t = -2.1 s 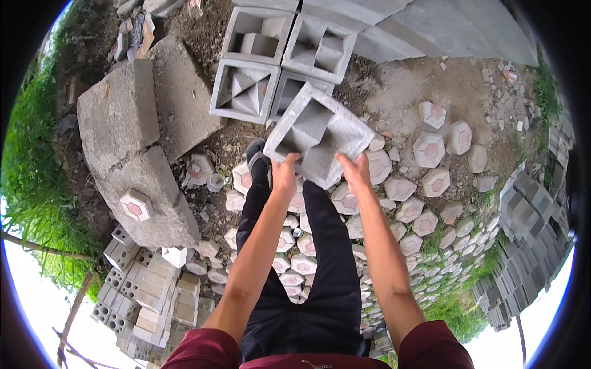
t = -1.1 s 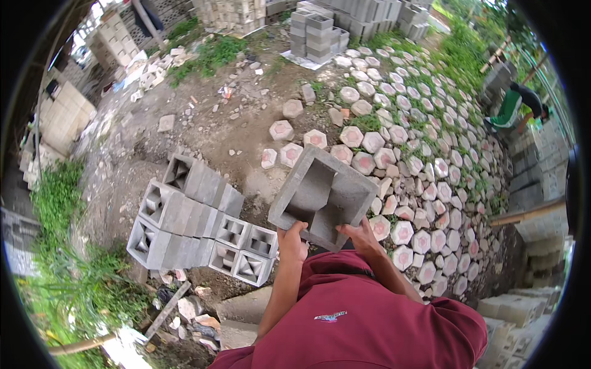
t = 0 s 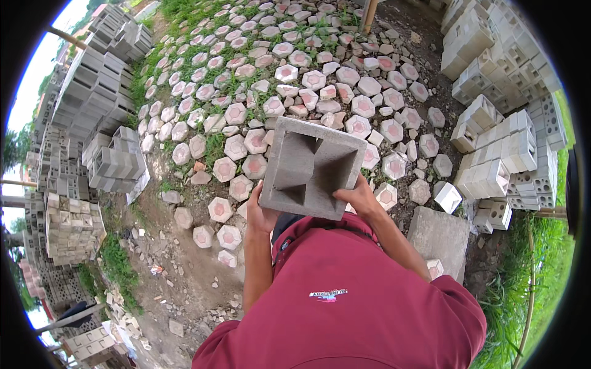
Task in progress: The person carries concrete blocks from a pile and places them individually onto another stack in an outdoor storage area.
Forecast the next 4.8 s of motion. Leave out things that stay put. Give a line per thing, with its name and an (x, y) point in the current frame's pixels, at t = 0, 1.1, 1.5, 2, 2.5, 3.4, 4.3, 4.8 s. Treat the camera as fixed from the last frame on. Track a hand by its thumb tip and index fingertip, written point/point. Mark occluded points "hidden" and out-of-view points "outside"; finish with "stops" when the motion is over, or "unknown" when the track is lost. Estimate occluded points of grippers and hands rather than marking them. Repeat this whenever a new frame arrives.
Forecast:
gray square concrete ventilation block: (313, 168) (386, 59) (415, 43) (422, 25) (421, 10) (439, 17) outside outside
left hand: (257, 185)/(272, 176) (351, 32)/(363, 44) (386, 22)/(387, 38) (406, 16)/(402, 22) (410, 5)/(409, 9) (430, 14)/(426, 17) outside outside
right hand: (337, 195)/(340, 167) (399, 64)/(412, 67) (433, 52)/(438, 49) (436, 31)/(443, 32) (432, 15)/(435, 16) (449, 25)/(450, 31) outside outside

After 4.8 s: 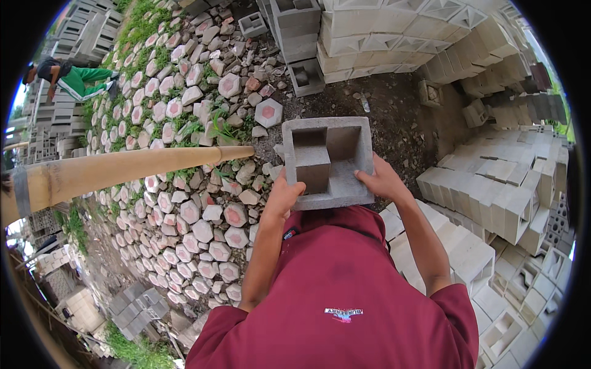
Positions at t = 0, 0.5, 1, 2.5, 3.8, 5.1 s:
gray square concrete ventilation block: (328, 162) (310, 103) (304, 91) (306, 79) (302, 71) (302, 71)
left hand: (303, 186)/(302, 167) (294, 132)/(291, 125) (294, 109)/(292, 105) (297, 94)/(291, 88) (287, 91)/(284, 88) (310, 201)/(298, 201)
right hand: (361, 173)/(361, 153) (339, 109)/(340, 100) (322, 94)/(323, 88) (323, 88)/(326, 92) (312, 70)/(313, 75) (284, 160)/(283, 159)

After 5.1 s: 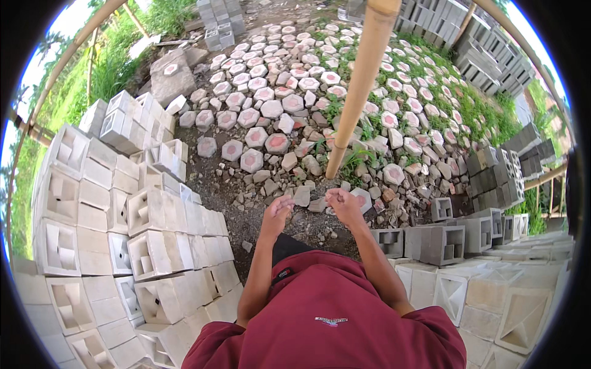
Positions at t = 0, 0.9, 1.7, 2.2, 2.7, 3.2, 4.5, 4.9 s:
left hand: (288, 207)/(290, 197) (210, 187)/(211, 181) (200, 86)/(202, 86) (193, 53)/(195, 52) (188, 34)/(190, 33) (199, 20)/(200, 20) (211, 1)/(212, 1) outside
right hand: (329, 196)/(329, 195) (252, 162)/(254, 161) (211, 74)/(215, 77) (208, 41)/(212, 42) (208, 27)/(212, 29) (208, 13)/(210, 14) outside outside

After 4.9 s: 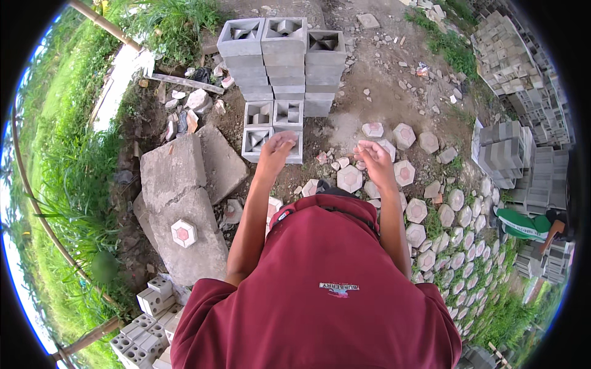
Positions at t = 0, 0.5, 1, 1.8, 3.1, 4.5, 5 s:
gray square concrete ventilation block: (284, 34) (284, 34) (284, 34) (284, 42) (328, 145) (331, 325) outside
left hand: (291, 141)/(293, 134) (296, 76)/(295, 76) (280, 45)/(278, 59) (290, 52)/(291, 56) (353, 150)/(341, 161) (357, 327)/(354, 318) outside/(349, 361)
right hand: (360, 147)/(359, 144) (348, 67)/(347, 66) (313, 25)/(315, 24) (298, 33)/(295, 36) (310, 124)/(300, 130) (308, 324)/(300, 322) outside/(304, 367)

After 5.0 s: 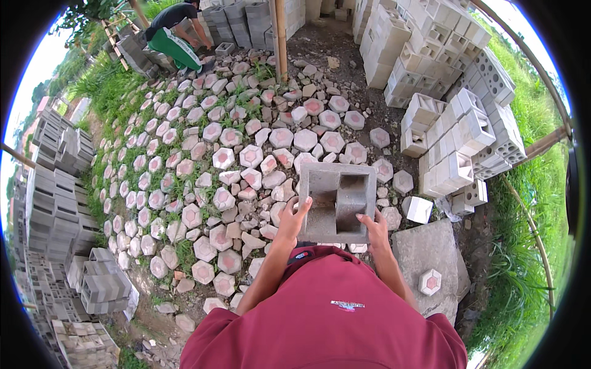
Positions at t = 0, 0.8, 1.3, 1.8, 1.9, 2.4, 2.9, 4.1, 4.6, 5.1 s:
gray square concrete ventilation block: (337, 203) (348, 112) (364, 77) (360, 55) (356, 49) (347, 36) (347, 25) (333, 16) (319, 13) (294, 24)
left hand: (307, 200)/(303, 198) (329, 120)/(319, 114) (350, 84)/(340, 82) (348, 60)/(339, 61) (345, 54)/(337, 56) (336, 39)/(330, 43) (340, 27)/(334, 31) (333, 18)/(326, 23) (322, 16)/(315, 20) (296, 29)/(291, 33)
right hand: (360, 217)/(363, 205) (370, 129)/(369, 124) (383, 88)/(381, 86) (378, 63)/(376, 63) (374, 57)/(372, 58) (363, 42)/(362, 45) (362, 29)/(362, 33) (344, 18)/(342, 20) (329, 13)/(325, 16) (302, 23)/(299, 24)

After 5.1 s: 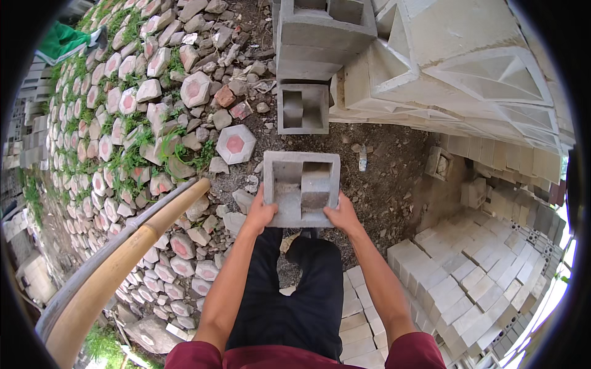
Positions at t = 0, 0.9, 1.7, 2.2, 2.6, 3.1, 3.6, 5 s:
gray square concrete ventilation block: (301, 189) (302, 113) (304, 112) (308, 110) (302, 102) (304, 108) (304, 108) hidden
left hand: (275, 207)/(269, 185) (282, 127)/(277, 109) (282, 127)/(276, 112) (286, 125)/(275, 111) (281, 124)/(271, 112) (187, 233)/(186, 220) (258, 366)/(255, 350) (198, 366)/(197, 361)
right hand: (325, 207)/(330, 187) (323, 127)/(329, 118) (323, 132)/(322, 136) (326, 132)/(326, 133) (322, 130)/(325, 134) (257, 172)/(264, 176) (270, 259)/(269, 249) (168, 354)/(166, 348)

